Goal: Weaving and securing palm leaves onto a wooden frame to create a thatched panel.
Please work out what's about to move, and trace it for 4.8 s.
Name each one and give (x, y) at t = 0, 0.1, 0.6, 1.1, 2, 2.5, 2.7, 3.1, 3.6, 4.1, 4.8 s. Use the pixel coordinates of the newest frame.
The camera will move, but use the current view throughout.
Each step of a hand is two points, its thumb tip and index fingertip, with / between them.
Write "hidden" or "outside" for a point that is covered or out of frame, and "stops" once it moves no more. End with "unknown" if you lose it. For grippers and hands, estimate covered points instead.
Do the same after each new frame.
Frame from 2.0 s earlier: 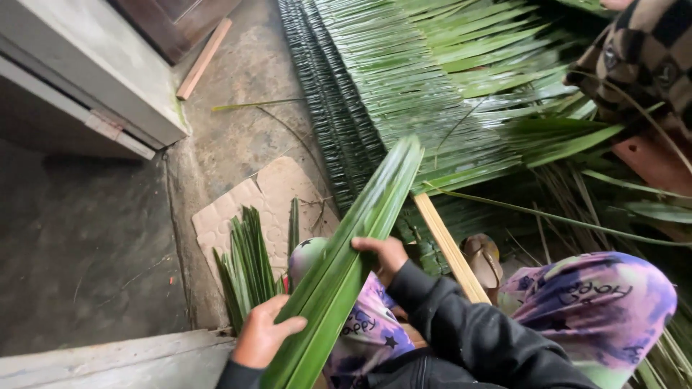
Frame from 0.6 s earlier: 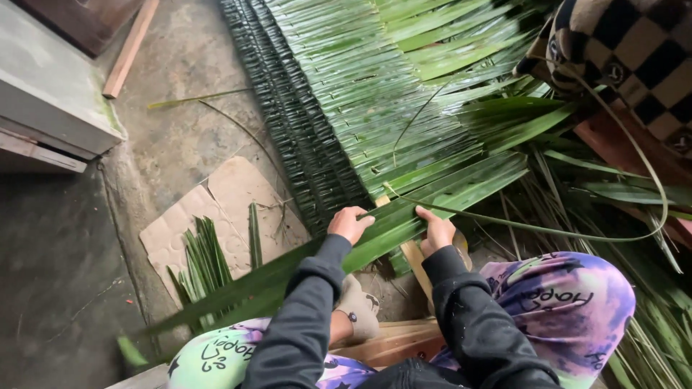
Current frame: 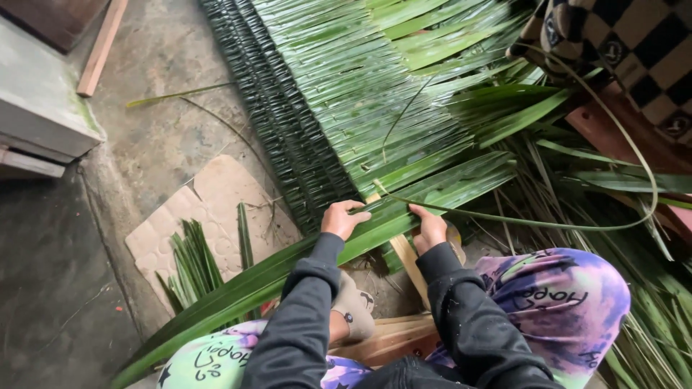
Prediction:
long green palm leaves: (389, 216) (391, 215) (386, 220) (388, 220) (381, 221) (383, 220) (385, 221) (398, 212) (425, 198) (428, 194) (438, 190)
left hand: (371, 215)/(363, 207) (370, 215)/(364, 206) (371, 217)/(365, 209) (373, 220)/(349, 208) (350, 228)/(332, 226) (353, 223)/(335, 215) (349, 225)/(334, 216) (368, 225)/(353, 232) (386, 207)/(367, 214) (393, 204)/(381, 202) (385, 203)/(376, 202)
right hand: (409, 201)/(426, 206) (408, 200)/(423, 205) (404, 203)/(421, 210) (405, 206)/(422, 211) (402, 205)/(415, 212) (402, 206)/(415, 213) (402, 206)/(416, 212) (402, 203)/(413, 205) (404, 202)/(415, 211) (393, 200)/(411, 211) (436, 177)/(446, 184)

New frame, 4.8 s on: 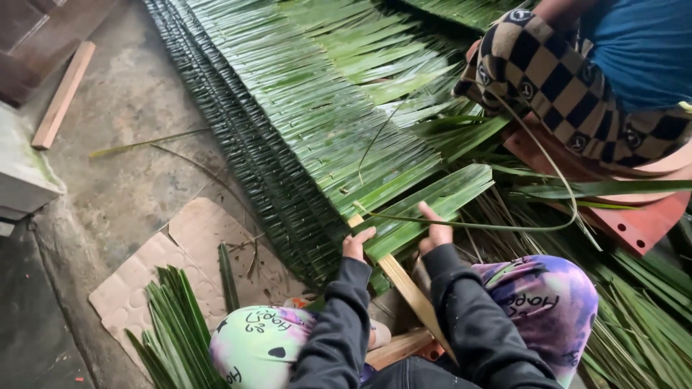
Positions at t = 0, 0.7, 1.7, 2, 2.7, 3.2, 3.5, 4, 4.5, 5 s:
left hand: (374, 228)/(363, 228) (363, 220)/(359, 230) (347, 218)/(356, 227) (348, 215)/(356, 228) (347, 207)/(353, 221) (351, 211)/(354, 215) (353, 225)/(356, 228) (351, 223)/(359, 226) (358, 210)/(350, 212) (362, 209)/(352, 208)
right hand: (420, 201)/(428, 207) (427, 190)/(450, 207) (430, 190)/(453, 204) (432, 192)/(452, 204) (431, 192)/(447, 204) (425, 176)/(440, 184) (429, 176)/(442, 185) (432, 181)/(444, 189) (426, 174)/(437, 182) (425, 175)/(433, 183)

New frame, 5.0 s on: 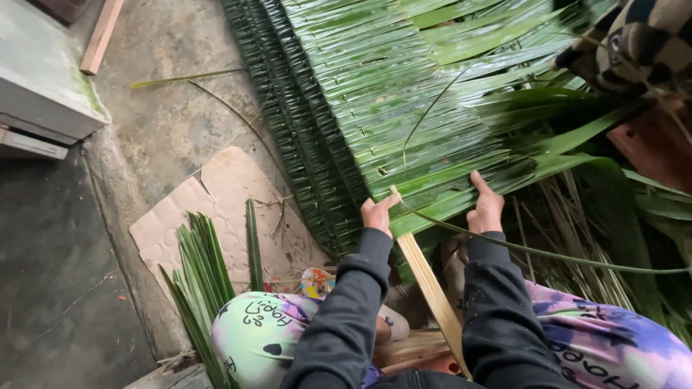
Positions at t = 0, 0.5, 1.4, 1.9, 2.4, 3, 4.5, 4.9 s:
long thin stitching strip: (638, 270) (638, 270) (638, 270) (668, 241) outside (303, 303) (105, 299) (131, 335)
left hand: (397, 194)/(387, 191) (395, 193)/(385, 188) (377, 183)/(363, 175) (404, 166)/(400, 165) (267, 106)/(257, 103) (372, 188)/(366, 187) (393, 200)/(388, 197) (390, 194)/(384, 189)
right hand: (477, 167)/(485, 176) (431, 182)/(433, 204) (407, 186)/(422, 198) (409, 188)/(421, 199) (407, 194)/(423, 203) (405, 188)/(422, 199) stops

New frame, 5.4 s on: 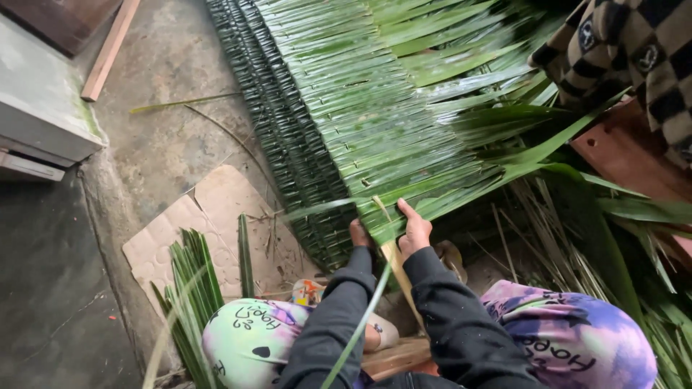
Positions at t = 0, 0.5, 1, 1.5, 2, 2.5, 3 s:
long thin stitching strip: (162, 340) (161, 364) (163, 358) (164, 349) (162, 345) (152, 350) (150, 366)
left hand: (373, 216)/(376, 216) (356, 239)/(355, 235) (369, 234)/(373, 235) (379, 232)/(379, 232) (381, 231)/(380, 230) (378, 231)/(381, 229) (375, 236)/(379, 232)

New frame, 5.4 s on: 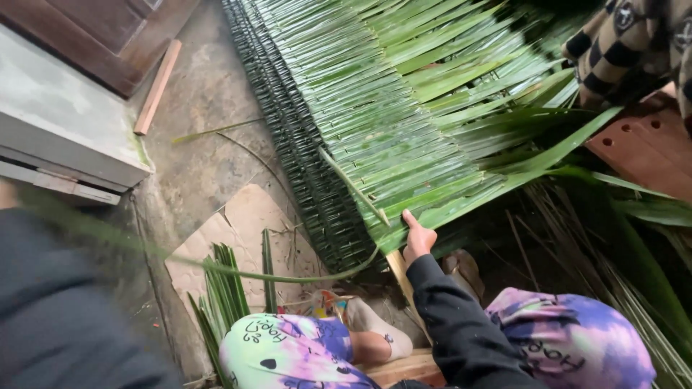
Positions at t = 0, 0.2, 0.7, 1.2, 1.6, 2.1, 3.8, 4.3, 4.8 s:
long green palm leaves: (458, 204) (460, 207) (458, 212) (457, 212) (448, 210) (445, 209) (450, 210) (443, 206) (444, 206)
long thin stitching strip: (205, 265) (259, 160) (305, 112) (345, 115) (336, 106) (463, 174) (529, 160) (443, 288) (476, 285)
left hand: outside/(12, 80) (225, 136)/(247, 136) (376, 178)/(372, 179) (360, 200)/(358, 194) (381, 232)/(377, 229) (428, 306)/(430, 297) (382, 248)/(383, 246) (481, 313)/(488, 314) (444, 287)/(449, 285)
right hand: (403, 209)/(417, 219) (405, 212)/(418, 222) (406, 215)/(419, 225) (407, 214)/(419, 224) (402, 214)/(414, 222) (402, 220)/(403, 225) (400, 212)/(412, 223) (403, 216)/(405, 218) (403, 216)/(404, 220)

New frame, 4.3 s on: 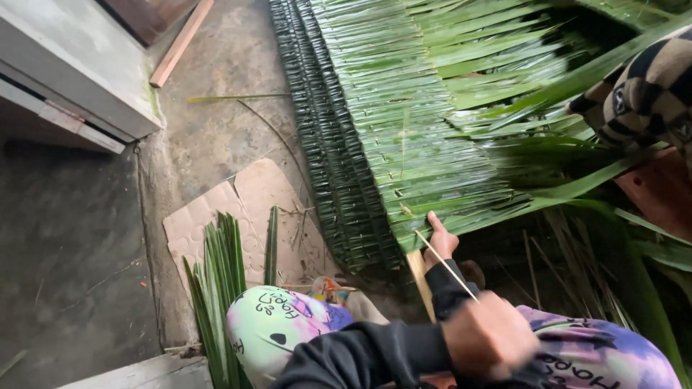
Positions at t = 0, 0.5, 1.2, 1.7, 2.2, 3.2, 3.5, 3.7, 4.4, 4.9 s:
long green palm leaves: (478, 214) (479, 214) (476, 217) (476, 217) (477, 214) (464, 196) (469, 192) (471, 197) (473, 210) (470, 211)
long thin stitching strip: (470, 294) (513, 297) (607, 302) (628, 319) (651, 295) (545, 243) stops
thatched palm panel on wooden slat: (409, 123) (409, 123) (409, 123) (409, 123) (409, 123) (385, 108) (395, 106) (396, 108) (399, 118) (395, 116)
left hand: (516, 324)/(526, 328) (487, 292)/(494, 291) (524, 347)/(502, 361) (416, 239)/(422, 222) (436, 223)/(429, 225) (394, 197)/(388, 199) (394, 205)/(394, 207) (398, 215)/(394, 213) (426, 198)/(420, 184) (428, 199)/(415, 182)
right hand: (435, 215)/(435, 218) (435, 215)/(432, 220) (436, 213)/(435, 218) (434, 206)/(441, 219) (433, 211)/(437, 223) (421, 196)/(432, 205) (426, 188)/(430, 201) (426, 201)/(435, 210) (439, 209)/(449, 216) (440, 212)/(448, 219)

